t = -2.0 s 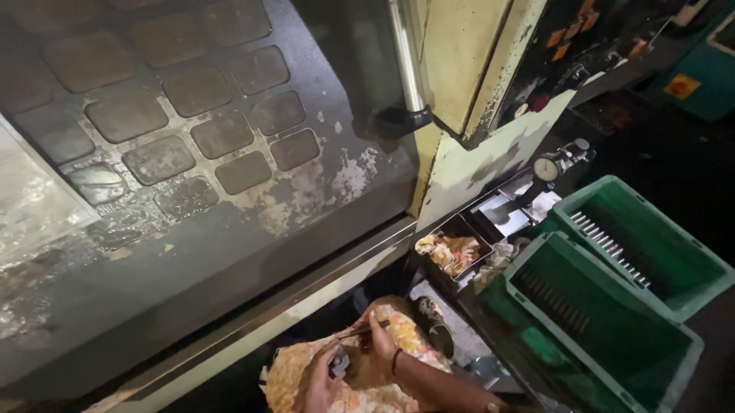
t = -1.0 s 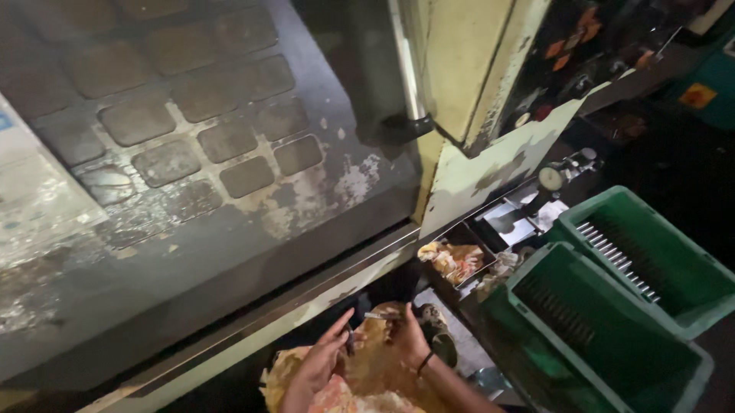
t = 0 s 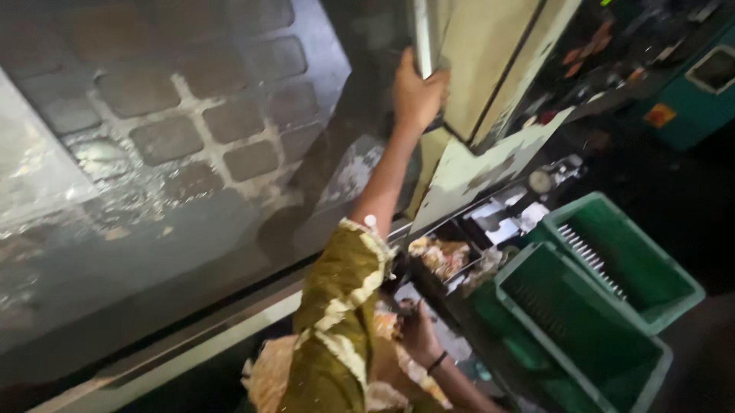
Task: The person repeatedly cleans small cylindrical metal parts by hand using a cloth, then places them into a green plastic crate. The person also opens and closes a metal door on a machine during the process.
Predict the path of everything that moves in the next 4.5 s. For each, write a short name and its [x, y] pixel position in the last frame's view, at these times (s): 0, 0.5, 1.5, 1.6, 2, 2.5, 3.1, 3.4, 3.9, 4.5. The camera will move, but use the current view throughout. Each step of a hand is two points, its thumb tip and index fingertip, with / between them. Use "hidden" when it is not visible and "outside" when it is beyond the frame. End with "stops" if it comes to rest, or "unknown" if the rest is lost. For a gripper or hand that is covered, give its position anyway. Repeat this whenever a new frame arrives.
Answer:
gray sliding machine door with grid window and handle: [250, 161] [207, 185] outside outside outside outside outside outside outside outside
dull cylindrical metal pin: [393, 305] [383, 293] [173, 191] [164, 180] [145, 175] [151, 158] [156, 158] [144, 160] [140, 160] [125, 173]
shiny cylindrical metal pin: hidden hidden [125, 167] [125, 167] [137, 163] [155, 169] [163, 158] [155, 165] [157, 169] [161, 201]
left hand: [445, 70]/[431, 52] [403, 102]/[391, 81] outside outside outside outside outside outside outside outside
right hand: [422, 300]/[403, 307] [411, 288]/[397, 292] [154, 193]/[157, 197] [145, 175]/[149, 185] [143, 147]/[139, 153] [165, 138]/[148, 156] [175, 141]/[150, 151] [154, 144]/[132, 156] [151, 173]/[174, 152] [145, 192]/[142, 164]

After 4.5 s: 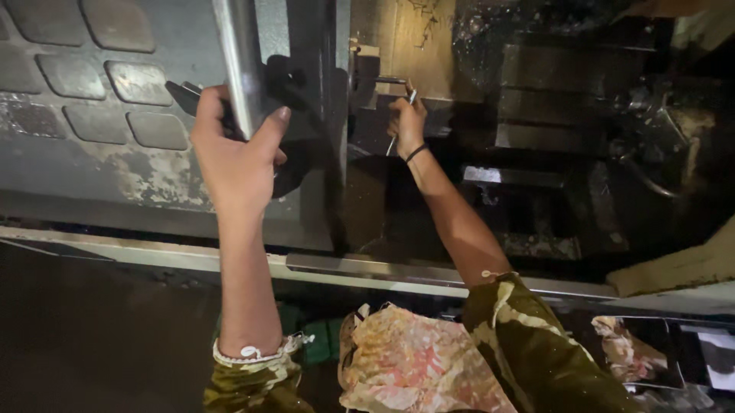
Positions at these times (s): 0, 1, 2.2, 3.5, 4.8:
gray sliding machine door with grid window and handle: [98, 124] [82, 120] [206, 113] [521, 146] [505, 137]
shiny cylindrical metal pin: [402, 120] [402, 118] outside [612, 341] [444, 322]
small dark metal gauge block: [187, 99] [178, 98] [312, 88] hidden [416, 334]
left hand: [285, 108]/[255, 96] [278, 107]/[249, 92] [358, 107]/[353, 87] outside [418, 311]/[425, 303]
right hand: [394, 106]/[404, 79] [394, 102]/[406, 72] [730, 277]/outside [650, 330]/[643, 315] [434, 319]/[430, 313]

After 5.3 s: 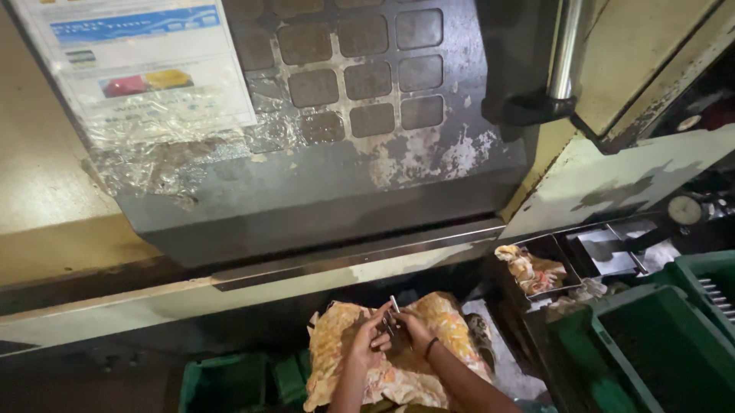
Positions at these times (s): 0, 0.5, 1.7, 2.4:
left hand: [380, 315]/[389, 303] [385, 316]/[389, 319] [377, 295]/[370, 295] [362, 298]/[362, 299]

